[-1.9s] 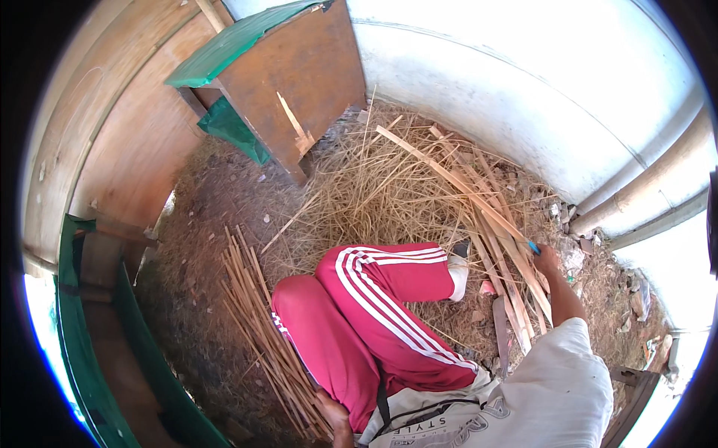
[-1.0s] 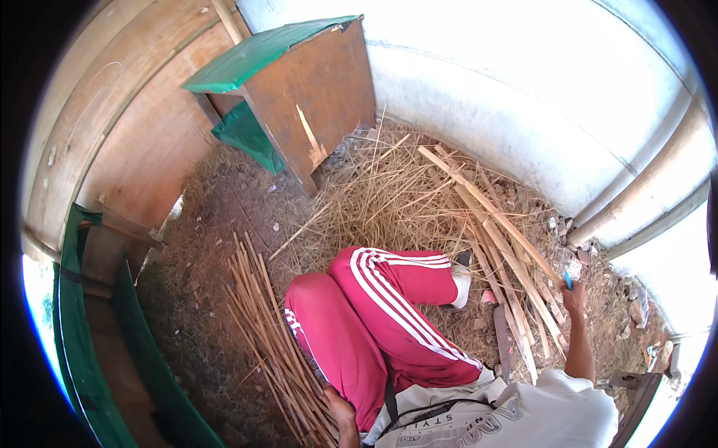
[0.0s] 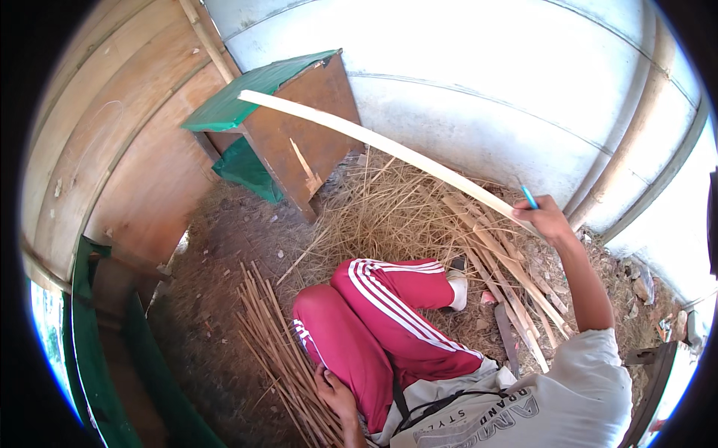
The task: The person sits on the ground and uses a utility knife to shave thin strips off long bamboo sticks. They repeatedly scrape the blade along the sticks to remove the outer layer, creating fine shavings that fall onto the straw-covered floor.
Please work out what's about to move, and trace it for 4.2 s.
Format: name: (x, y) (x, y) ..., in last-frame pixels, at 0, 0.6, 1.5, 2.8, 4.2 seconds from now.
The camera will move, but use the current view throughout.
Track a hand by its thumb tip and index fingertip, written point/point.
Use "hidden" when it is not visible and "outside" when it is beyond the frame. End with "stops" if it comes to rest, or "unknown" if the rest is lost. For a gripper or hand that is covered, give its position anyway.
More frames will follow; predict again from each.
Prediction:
long flat bamboo strip: (393, 148) (323, 160) (346, 209) (251, 252) (232, 234)
blue utility knife: (530, 198) (479, 188) (527, 215) (504, 175) hidden
left hand: (328, 372)/(325, 364) (330, 374)/(330, 366) (325, 368)/(322, 361) (70, 335)/(81, 339) (110, 153)/(122, 177)
right hand: (516, 214)/(516, 211) (463, 204)/(463, 201) (509, 236)/(516, 231) (485, 185)/(493, 179) (522, 307)/(525, 302)

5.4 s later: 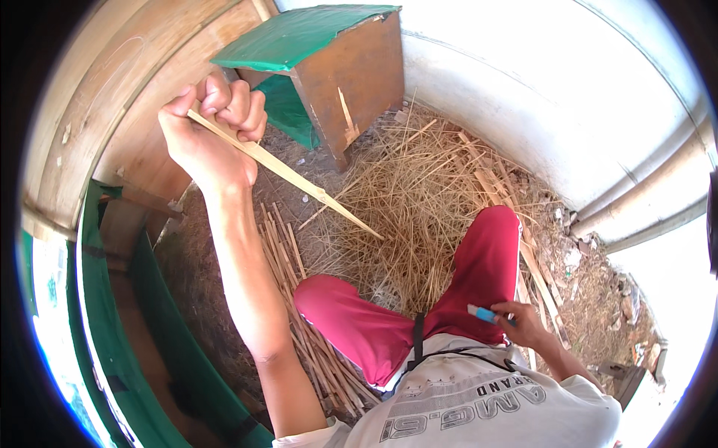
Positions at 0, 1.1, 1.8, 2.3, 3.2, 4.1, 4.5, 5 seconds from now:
long flat bamboo strip: (289, 175) (323, 171) (296, 169) (243, 127) (353, 86) (346, 73) (348, 82) (363, 79)
broad steel machete: hidden hidden hidden (537, 293) (392, 109) (353, 114) (354, 116) (363, 121)
left hand: (186, 90)/(206, 118) (186, 92)/(205, 123) (177, 98)/(199, 126) (102, 49)/(116, 75) outside/(298, 16) outside/(290, 19) outside/(294, 17) outside/(312, 12)
right hand: (501, 314)/(498, 307) (501, 319)/(507, 318) (506, 325)/(511, 326) (540, 296)/(542, 308) (435, 148)/(441, 155) (385, 140)/(399, 148) (391, 137)/(402, 144) (394, 146)/(407, 153)

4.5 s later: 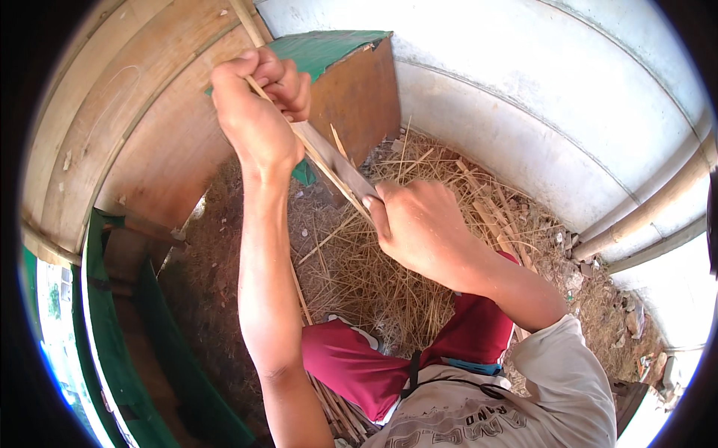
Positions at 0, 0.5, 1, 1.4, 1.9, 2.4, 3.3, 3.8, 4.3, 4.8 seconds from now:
long flat bamboo strip: (321, 161) (336, 158) (333, 164) (342, 151) (354, 160) (343, 165) (329, 171) (348, 155) (340, 169) (344, 172)
broad steel machete: (342, 168) (354, 172) (349, 165) (360, 152) (374, 174) (368, 178) (352, 155) (374, 175) (365, 152) (372, 188)
left hand: (246, 47)/(255, 87) (264, 39)/(273, 80) (258, 43)/(271, 84) (276, 33)/(289, 73) (282, 27)/(302, 70) (261, 45)/(285, 86) (256, 50)/(282, 86) (278, 32)/(300, 71) (273, 38)/(303, 75) (271, 38)/(306, 79)
right hand: (376, 202)/(389, 206) (381, 209)/(395, 214) (380, 200)/(396, 200) (387, 201)/(401, 198) (396, 198)/(409, 196) (381, 200)/(399, 205) (380, 196)/(399, 203) (390, 209)/(404, 209) (389, 193)/(405, 196) (388, 211)/(403, 211)

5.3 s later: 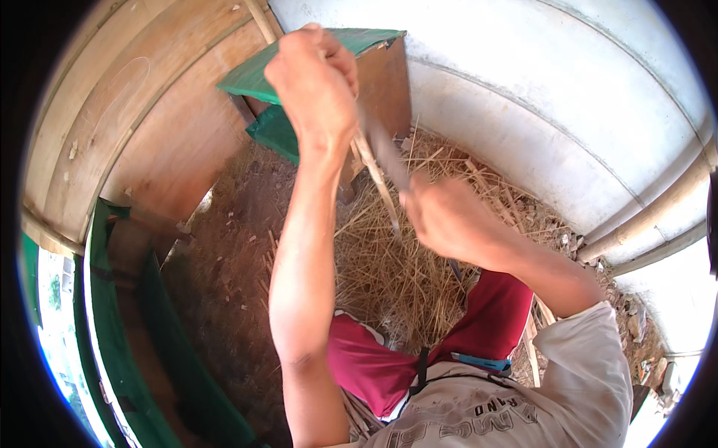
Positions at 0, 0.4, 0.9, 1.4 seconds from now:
broad steel machete: (386, 153) (398, 180) (387, 135) (397, 178)
left hand: (292, 34)/(323, 71) (325, 23)/(336, 62) (302, 29)/(334, 66) (319, 21)/(339, 65)
right hand: (408, 204)/(422, 206) (411, 203)/(422, 202) (406, 194)/(418, 197) (415, 209)/(439, 214)

